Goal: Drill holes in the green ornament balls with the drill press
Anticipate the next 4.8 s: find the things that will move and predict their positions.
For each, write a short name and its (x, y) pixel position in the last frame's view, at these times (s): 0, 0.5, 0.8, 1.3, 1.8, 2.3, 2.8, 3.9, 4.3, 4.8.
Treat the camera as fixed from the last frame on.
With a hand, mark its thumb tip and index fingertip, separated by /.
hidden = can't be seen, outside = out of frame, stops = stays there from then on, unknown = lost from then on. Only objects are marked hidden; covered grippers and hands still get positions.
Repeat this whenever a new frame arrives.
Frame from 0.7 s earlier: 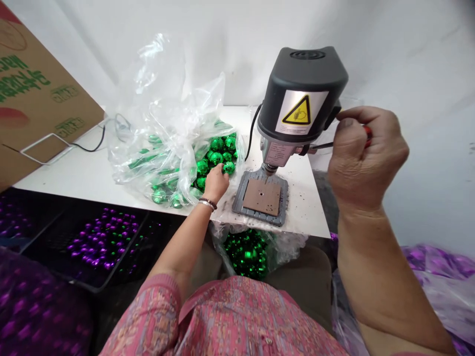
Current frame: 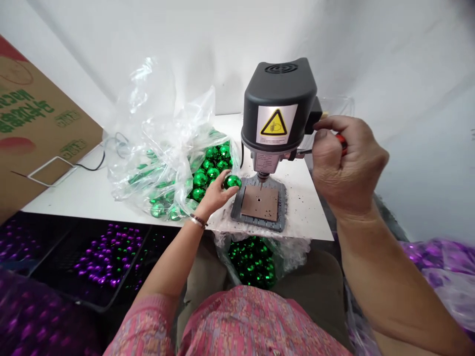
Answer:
drill press lever with red grip: (341, 143) (342, 97) (343, 97) (343, 95) (328, 172) (317, 189) (315, 192) (340, 151) stops
green ornament ball: (233, 183) (241, 193) (250, 193) (260, 194) (261, 195) (261, 195) (261, 194) hidden hidden hidden
green ornament ball: hidden hidden hidden hidden hidden hidden hidden (216, 184) (228, 189) (248, 194)
left hand: (234, 187)/(230, 173) (246, 195)/(242, 188) (257, 196)/(251, 187) (264, 203)/(258, 184) (265, 204)/(261, 185) (264, 205)/(260, 185) (264, 205)/(259, 184) (213, 188)/(221, 179) (231, 191)/(228, 176) (252, 194)/(248, 186)
right hand: (324, 131)/(311, 122) (324, 92)/(333, 111) (324, 91)/(332, 108) (325, 86)/(336, 107) (313, 162)/(299, 150) (303, 183)/(295, 164) (303, 186)/(299, 171) (321, 143)/(314, 125) (321, 144)/(313, 126) (321, 141)/(311, 126)

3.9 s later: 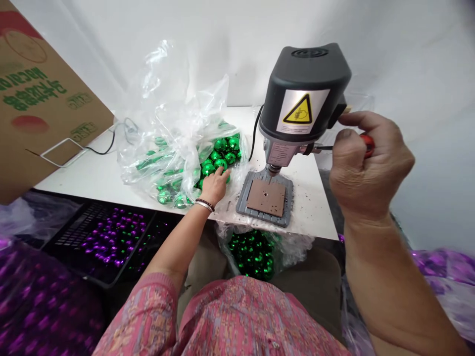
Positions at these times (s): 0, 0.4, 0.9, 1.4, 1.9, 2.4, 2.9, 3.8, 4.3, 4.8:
drill press lever with red grip: (366, 144) (366, 145) (364, 146) (371, 85) (375, 93) (341, 175) (334, 184) (370, 135) (369, 140) (367, 143)
green ornament ball: (223, 175) (236, 181) (256, 187) (263, 186) (268, 189) (268, 190) (267, 189) (265, 192) hidden hidden
green ornament ball: hidden hidden hidden hidden hidden hidden hidden hidden (228, 171) (238, 172)
left hand: (220, 179)/(228, 170) (240, 182)/(236, 168) (260, 187)/(256, 179) (267, 191)/(262, 179) (273, 197)/(270, 183) (273, 197)/(270, 182) (272, 197)/(268, 179) (269, 203)/(266, 184) (230, 177)/(234, 171) (242, 178)/(238, 165)
right hand: (346, 135)/(339, 116) (345, 136)/(338, 116) (347, 131)/(336, 117) (351, 74)/(342, 93) (356, 80)/(342, 91) (323, 166)/(315, 151) (320, 176)/(317, 159) (352, 122)/(338, 115) (351, 130)/(343, 113) (345, 131)/(339, 115)

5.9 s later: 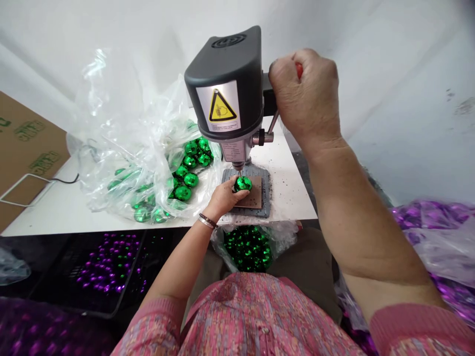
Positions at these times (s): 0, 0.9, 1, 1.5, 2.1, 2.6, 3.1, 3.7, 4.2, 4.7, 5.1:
drill press lever with red grip: (298, 70) (286, 167) (286, 167) (283, 175) (289, 165) (299, 132) (294, 138) (301, 77) (298, 70) (301, 85) (289, 153)
green ornament ball: (243, 185) (244, 185) (244, 186) (244, 186) (244, 186) (250, 227) hidden hidden hidden hidden hidden
green ornament ball: hidden hidden hidden hidden hidden hidden (202, 176) (222, 187) (236, 184) (243, 185) (243, 185)
left hand: (247, 192)/(240, 177) (247, 193)/(245, 179) (247, 193)/(244, 179) (247, 194)/(242, 177) (247, 195)/(243, 179) (211, 189)/(212, 179) (206, 183)/(202, 172) (225, 188)/(217, 181) (241, 189)/(234, 177) (248, 194)/(241, 174) (248, 194)/(242, 175)
right hand: (279, 60)/(284, 85) (271, 162)/(261, 145) (271, 162)/(261, 145) (270, 170)/(264, 154) (273, 157)/(265, 141) (278, 129)/(273, 108) (272, 134)/(271, 112) (276, 75)/(270, 89) (276, 65)/(289, 87) (275, 74)/(265, 85) (271, 148)/(259, 137)

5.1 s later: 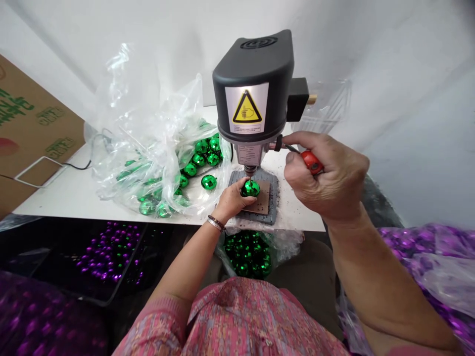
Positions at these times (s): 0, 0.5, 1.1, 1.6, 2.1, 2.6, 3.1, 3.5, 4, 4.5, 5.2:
drill press lever with red grip: (311, 161) (299, 182) (297, 187) (327, 128) (326, 131) (322, 133) (331, 76) (330, 77) (328, 102) (308, 167) (298, 185)
green ornament ball: (251, 188) (251, 190) (251, 189) (246, 201) hidden hidden hidden hidden hidden hidden hidden
green ornament ball: (209, 182) (209, 182) (209, 182) (209, 182) (209, 183) (212, 180) (238, 187) (242, 186) (250, 189) stops
left hand: (255, 198)/(251, 178) (255, 198)/(251, 178) (254, 199)/(249, 178) (249, 214)/(248, 190) (213, 189)/(211, 180) (220, 182)/(211, 172) (243, 188)/(242, 181) (249, 191)/(244, 178) (255, 198)/(249, 177) stops
right hand: (292, 155)/(280, 142) (285, 173)/(279, 160) (284, 181)/(278, 169) (301, 114)/(290, 108) (302, 123)/(292, 107) (299, 121)/(290, 109) (308, 64)/(312, 94) (306, 65)/(327, 92) (299, 87)/(295, 101) (290, 159)/(281, 148) (284, 177)/(280, 167)

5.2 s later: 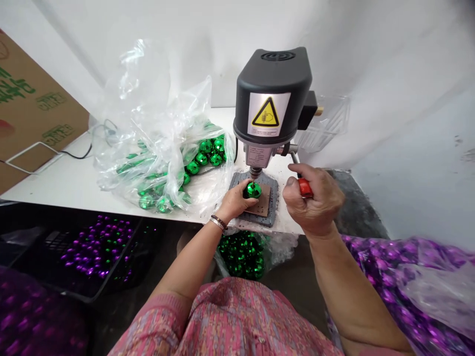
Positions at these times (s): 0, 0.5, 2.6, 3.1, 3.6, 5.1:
drill press lever with red grip: (304, 187) (300, 193) hidden hidden (329, 162) (320, 163)
green ornament ball: hidden hidden hidden hidden (185, 166) (261, 190)

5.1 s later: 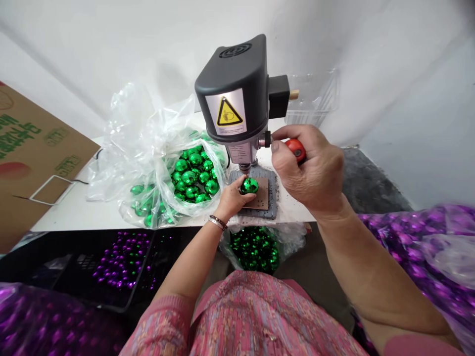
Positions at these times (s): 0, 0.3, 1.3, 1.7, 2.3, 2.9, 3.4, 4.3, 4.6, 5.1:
drill press lever with red grip: (295, 150) (291, 167) (283, 186) (302, 131) (303, 136) (299, 141) (299, 139) (297, 139) (298, 140) (295, 160)
green ornament ball: (249, 186) (247, 186) (240, 190) (240, 199) (239, 267) hidden hidden hidden hidden hidden
green ornament ball: hidden hidden hidden hidden (214, 185) (234, 198) (239, 190) (249, 186) stops
left hand: (255, 195)/(248, 174) (255, 194)/(249, 174) (254, 195)/(249, 176) (251, 207)/(250, 186) (217, 191)/(211, 181) (241, 207)/(233, 187) (244, 196)/(235, 180) (251, 195)/(253, 175) (257, 189)/(252, 173) (257, 192)/(249, 178)
right hand: (276, 142)/(270, 138) (275, 160)/(267, 152) (272, 179)/(267, 171) (280, 123)/(271, 120) (282, 133)/(275, 119) (278, 133)/(270, 125) (277, 130)/(270, 128) (276, 134)/(270, 128) (278, 134)/(271, 128) (275, 156)/(268, 148)

